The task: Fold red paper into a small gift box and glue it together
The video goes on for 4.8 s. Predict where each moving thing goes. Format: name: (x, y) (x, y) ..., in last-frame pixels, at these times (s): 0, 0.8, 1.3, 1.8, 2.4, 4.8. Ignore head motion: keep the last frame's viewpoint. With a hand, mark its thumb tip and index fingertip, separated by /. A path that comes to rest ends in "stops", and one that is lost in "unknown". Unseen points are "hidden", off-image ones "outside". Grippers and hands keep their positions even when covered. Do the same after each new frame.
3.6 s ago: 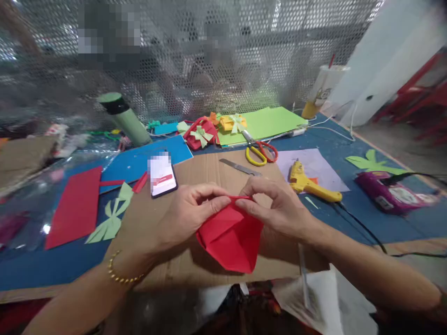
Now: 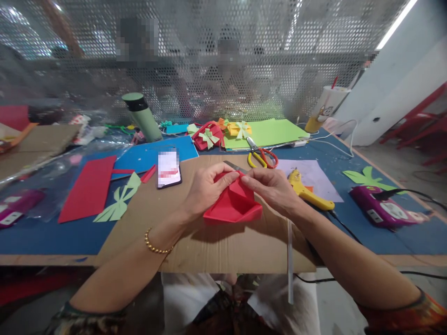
folded red paper: (233, 202) (230, 204) (230, 201) (231, 207) (231, 206) (232, 169)
left hand: (240, 172)/(239, 179) (239, 175)/(233, 185) (246, 172)/(233, 182) (246, 178)/(242, 183) (246, 176)/(234, 177) unknown
right hand: (240, 176)/(246, 191) (238, 188)/(236, 185) (247, 178)/(241, 182) (242, 180)/(245, 188) (249, 178)/(247, 186) (253, 170)/(255, 179)

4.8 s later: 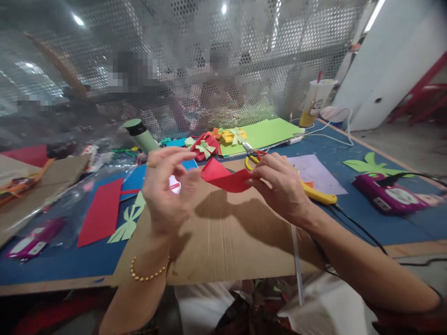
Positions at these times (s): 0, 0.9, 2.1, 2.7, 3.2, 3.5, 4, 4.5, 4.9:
folded red paper: (226, 177) (226, 185) (234, 188) stops
right hand: (246, 175)/(250, 183) (242, 182)/(243, 188) (242, 177)/(245, 183) (238, 183)/(241, 189) (242, 181)/(235, 180) (240, 181)/(238, 178) (239, 183)/(238, 178) (240, 182)/(232, 179) (238, 183)/(233, 179)

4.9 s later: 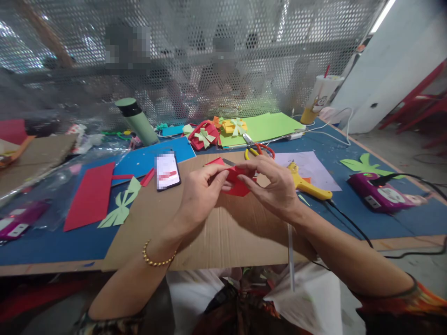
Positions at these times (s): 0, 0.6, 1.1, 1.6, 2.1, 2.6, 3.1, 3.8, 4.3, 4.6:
right hand: (239, 173)/(234, 169) (241, 173)/(232, 173) (238, 174)/(235, 176) (238, 175)/(230, 176) (239, 175)/(239, 178) (240, 175)/(239, 177) (239, 172)/(243, 174) (238, 172)/(237, 179) (249, 160)/(243, 170) (233, 175)/(235, 176)

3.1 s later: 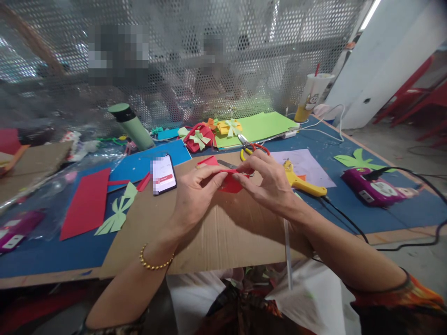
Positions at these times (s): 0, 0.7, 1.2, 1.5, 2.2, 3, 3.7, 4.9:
folded red paper: (229, 179) (230, 181) (232, 180) (230, 181) (230, 183) (211, 159) (215, 178) (227, 197)
left hand: (227, 172)/(232, 172) (227, 173)/(233, 176) (228, 169)/(230, 171) (230, 171)/(232, 173) (227, 173)/(232, 175) (224, 183)/(233, 170) (207, 164)/(210, 156) (219, 180)/(215, 188)
right hand: (233, 173)/(237, 175) (233, 173)/(232, 180) (242, 162)/(237, 171) (228, 177)/(230, 177) (231, 171)/(233, 178) (227, 174)/(232, 195) (234, 172)/(245, 184) (237, 178)/(252, 185)

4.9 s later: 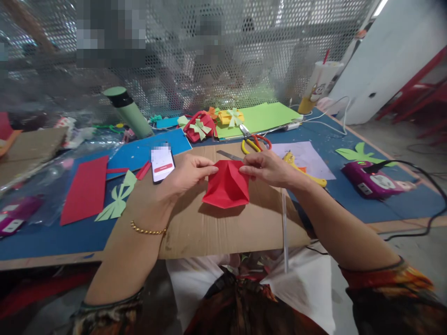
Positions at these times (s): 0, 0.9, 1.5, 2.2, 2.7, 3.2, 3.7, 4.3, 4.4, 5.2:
folded red paper: (227, 186) (231, 167) (234, 172) (236, 172) (231, 192) (231, 185) (234, 188) stops
left hand: (219, 169)/(215, 178) (223, 158)/(217, 155) (227, 162)/(224, 159) (230, 167)/(227, 158) (236, 160)/(231, 167) (228, 158)/(223, 168) (236, 159)/(228, 166) (234, 159)/(225, 168) (236, 160)/(225, 169) (227, 160)/(225, 167)
right hand: (238, 168)/(253, 175) (242, 158)/(242, 147) (242, 151)/(249, 158) (244, 151)/(251, 159) (233, 163)/(239, 170) (244, 149)/(246, 166) (239, 157)/(242, 168) (235, 157)/(236, 160) (232, 162)/(233, 163) (239, 155)/(242, 156)

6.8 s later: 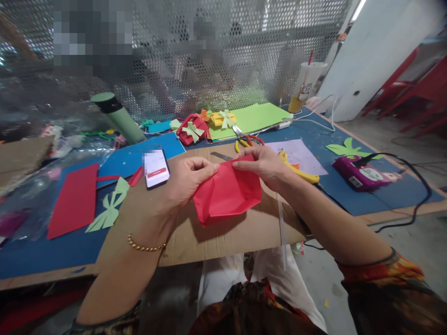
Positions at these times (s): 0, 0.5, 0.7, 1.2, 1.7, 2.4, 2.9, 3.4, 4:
folded red paper: (228, 191) (228, 193) (224, 200) (222, 185) (227, 199) (221, 202) (227, 203) stops
left hand: (227, 168)/(215, 174) (228, 173)/(219, 179) (225, 174)/(217, 183) (217, 159)/(216, 166) (226, 171)/(224, 181) (226, 168)/(221, 182) (221, 157)/(218, 182) (223, 166)/(213, 185) (227, 168)/(209, 185)
right hand: (227, 168)/(235, 162) (229, 164)/(230, 165) (226, 170)/(224, 172) (237, 150)/(227, 159) (229, 168)/(232, 173) (220, 176)/(223, 176) (224, 168)/(232, 176) (227, 160)/(232, 174) (219, 176)/(230, 178)

